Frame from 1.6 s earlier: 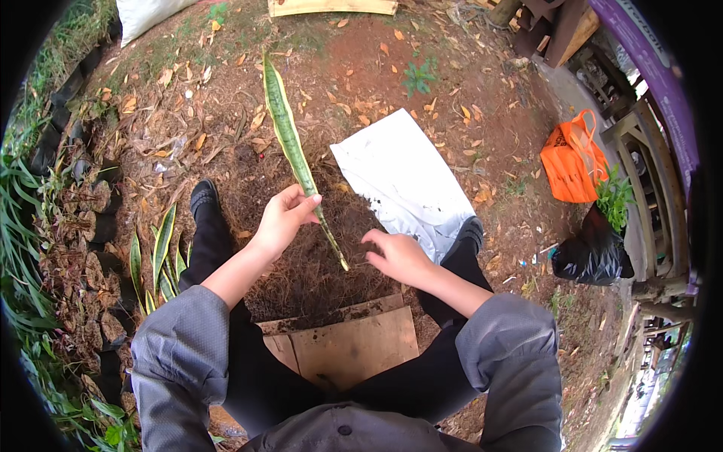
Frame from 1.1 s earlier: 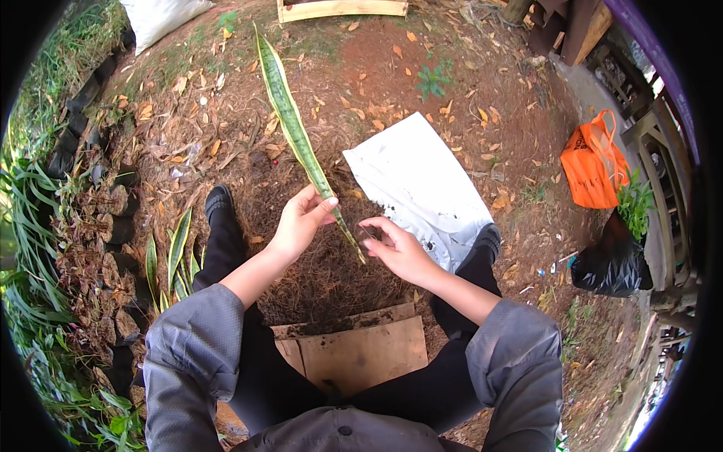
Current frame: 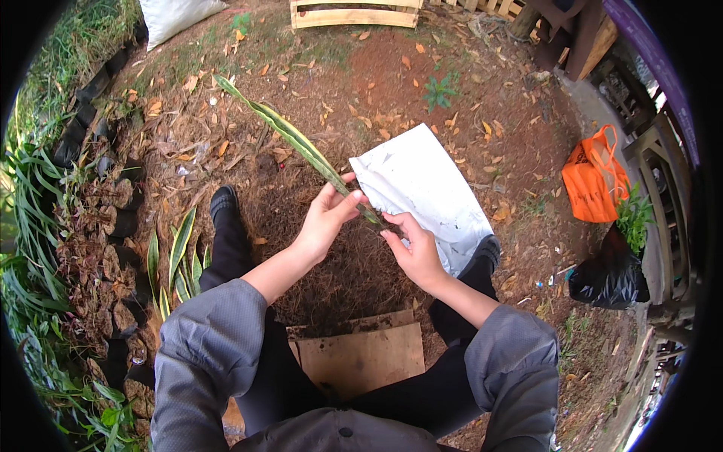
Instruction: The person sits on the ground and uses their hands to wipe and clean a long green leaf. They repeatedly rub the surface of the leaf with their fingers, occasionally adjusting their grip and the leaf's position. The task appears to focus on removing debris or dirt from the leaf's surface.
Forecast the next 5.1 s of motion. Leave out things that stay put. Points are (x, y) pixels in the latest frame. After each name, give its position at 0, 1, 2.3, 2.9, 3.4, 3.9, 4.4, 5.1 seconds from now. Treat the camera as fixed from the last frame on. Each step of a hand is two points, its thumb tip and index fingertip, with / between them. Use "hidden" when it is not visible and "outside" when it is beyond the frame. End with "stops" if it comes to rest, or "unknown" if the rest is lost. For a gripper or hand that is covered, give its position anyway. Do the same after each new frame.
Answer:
long green snake plant leaf: (305, 148) (299, 118) (289, 213) (289, 213) (286, 218) (282, 249) (287, 244) (285, 236)
left hand: (358, 195)/(353, 176) (374, 225)/(367, 178) (309, 289)/(314, 282) (306, 270)/(300, 260) (303, 263)/(298, 261) (301, 306)/(300, 298) (313, 296)/(313, 287) (321, 294)/(319, 286)
right hand: (385, 233)/(389, 219) (382, 230)/(383, 217) (325, 298)/(328, 283) (321, 302)/(318, 297) (319, 308)/(318, 304) (321, 300)/(321, 294) (322, 293)/(325, 281) (325, 307)/(328, 294)

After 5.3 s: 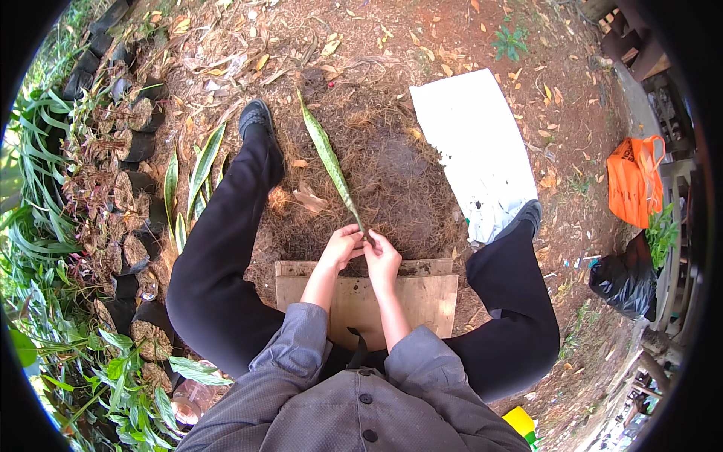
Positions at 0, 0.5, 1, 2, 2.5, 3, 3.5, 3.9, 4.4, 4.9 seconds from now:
long green snake plant leaf: (332, 164) (329, 163) (311, 158) (352, 143) (342, 146) (343, 151) (333, 156) (346, 151) (347, 152) (353, 155)
left hand: (362, 232)/(364, 228) (363, 230)/(366, 226) (359, 223)/(361, 218) (367, 219)/(370, 216) (366, 220)/(368, 217) (371, 222)/(372, 221) (373, 229)/(369, 227) (374, 218)/(382, 218) (381, 220)/(383, 212) (380, 223)/(382, 218)
right hand: (366, 243)/(371, 231) (366, 244)/(370, 231) (376, 189)/(372, 177) (370, 232)/(374, 216) (373, 234)/(374, 216) (368, 234)/(379, 215) (374, 238)/(380, 225) (392, 225)/(387, 222) (389, 233)/(393, 221) (383, 237)/(390, 222)

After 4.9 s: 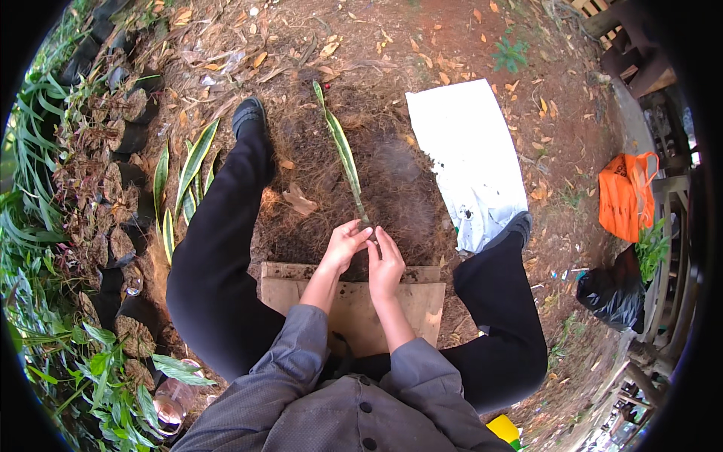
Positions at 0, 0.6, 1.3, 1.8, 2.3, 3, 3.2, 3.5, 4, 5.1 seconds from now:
long green snake plant leaf: (347, 158) (349, 151) (354, 150) (354, 148) (351, 150) (349, 149) (349, 148) (352, 140) (352, 147) (355, 141)
left hand: (370, 228)/(372, 224) (373, 220)/(384, 212) (375, 221)/(384, 215) (377, 224)/(382, 225) (362, 218)/(376, 221) (367, 217)/(374, 211) (369, 219)/(374, 211) (366, 210)/(376, 201) (366, 213)/(373, 208) (368, 211)/(381, 205)
right hand: (373, 242)/(380, 228) (383, 238)/(387, 222) (381, 234)/(393, 221) (379, 240)/(388, 228) (372, 238)/(378, 218) (379, 237)/(385, 213) (375, 249)/(376, 224) (387, 246)/(384, 238) (379, 236)/(385, 231) (385, 236)/(396, 220)

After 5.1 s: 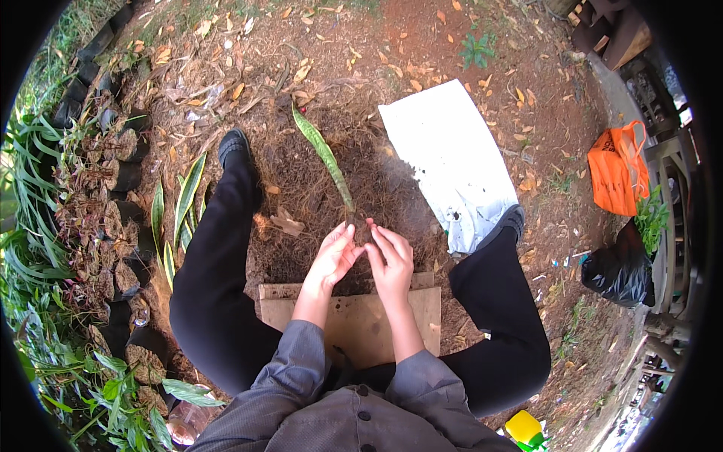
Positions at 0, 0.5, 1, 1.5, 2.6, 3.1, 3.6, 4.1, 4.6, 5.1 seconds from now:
long green snake plant leaf: (329, 160) (331, 164) (329, 168) (321, 172) (321, 172) (318, 171) (323, 146) (341, 164) (351, 163) (349, 164)
left hand: (350, 226)/(362, 219) (362, 234)/(367, 230) (353, 226)/(362, 225) (359, 230)/(369, 225) (359, 230)/(360, 225) (359, 228)/(360, 224) (369, 223)/(368, 216) (356, 220)/(367, 215) (378, 233)/(383, 217) (363, 235)/(380, 218)
right hand: (368, 247)/(377, 231) (370, 249)/(377, 237) (371, 242)/(380, 234) (368, 250)/(377, 241) (369, 258)/(377, 249) (365, 255)/(373, 241) (373, 247)/(374, 241) (377, 254)/(382, 239) (379, 248)/(388, 238) (386, 244)/(387, 235)

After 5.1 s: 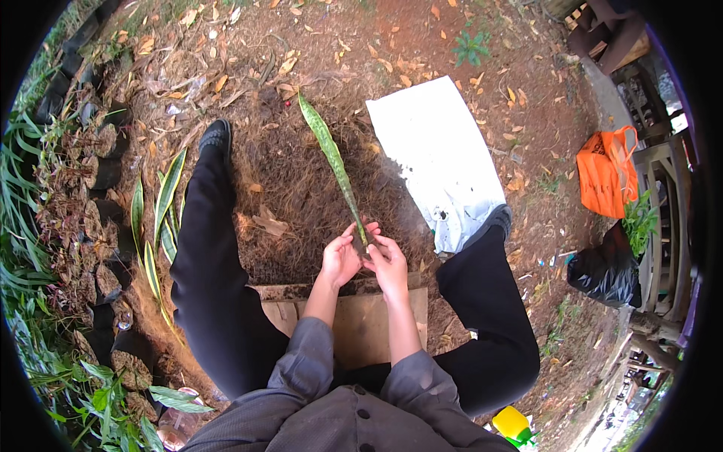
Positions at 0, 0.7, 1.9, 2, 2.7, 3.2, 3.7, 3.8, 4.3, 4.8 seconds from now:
left hand: (349, 236)/(366, 218) (358, 231)/(364, 218) (343, 225)/(364, 227) (342, 225)/(364, 228) (351, 226)/(364, 232) (352, 225)/(356, 221) (344, 219)/(356, 217) (341, 219)/(354, 218) (344, 221)/(354, 216) (347, 227)/(356, 220)
right hand: (372, 245)/(373, 236) (361, 250)/(371, 235) (358, 249)/(363, 241) (358, 250)/(363, 242) (360, 252)/(370, 242) (363, 253)/(368, 240) (356, 257)/(363, 248) (353, 255)/(366, 240) (367, 246)/(377, 233) (355, 249)/(355, 238)

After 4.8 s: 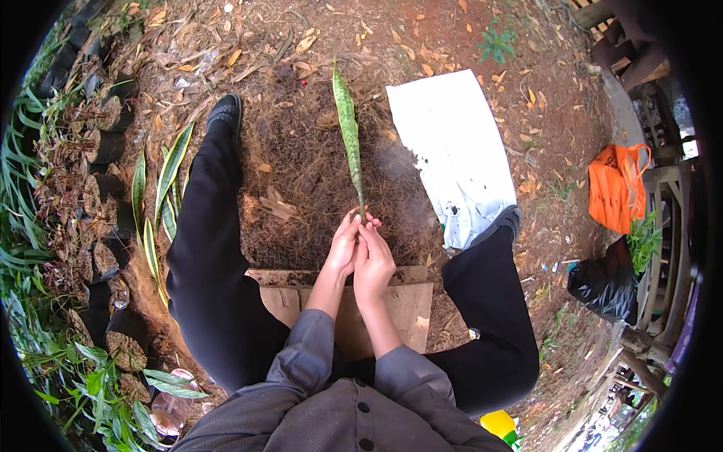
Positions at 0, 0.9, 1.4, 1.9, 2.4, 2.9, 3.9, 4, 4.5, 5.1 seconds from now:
long green snake plant leaf: (351, 145) (347, 143) (337, 142) (331, 138) (333, 137) (336, 142) (315, 150) (313, 152) (305, 146) (341, 125)
left hand: (358, 215)/(367, 208) (361, 223)/(362, 208) (350, 211)/(353, 203) (342, 210)/(346, 204) (354, 206)/(355, 196) (354, 208)/(370, 201) (364, 215)/(362, 207) (364, 216)/(361, 208) (363, 216)/(357, 206) (358, 203)/(362, 216)
right hand: (365, 239)/(366, 228) (359, 239)/(369, 234) (370, 227)/(378, 216) (353, 223)/(351, 217) (375, 210)/(368, 207) (364, 224)/(376, 210) (365, 231)/(375, 225) (365, 233)/(372, 230) (363, 247)/(370, 235) (379, 218)/(400, 200)

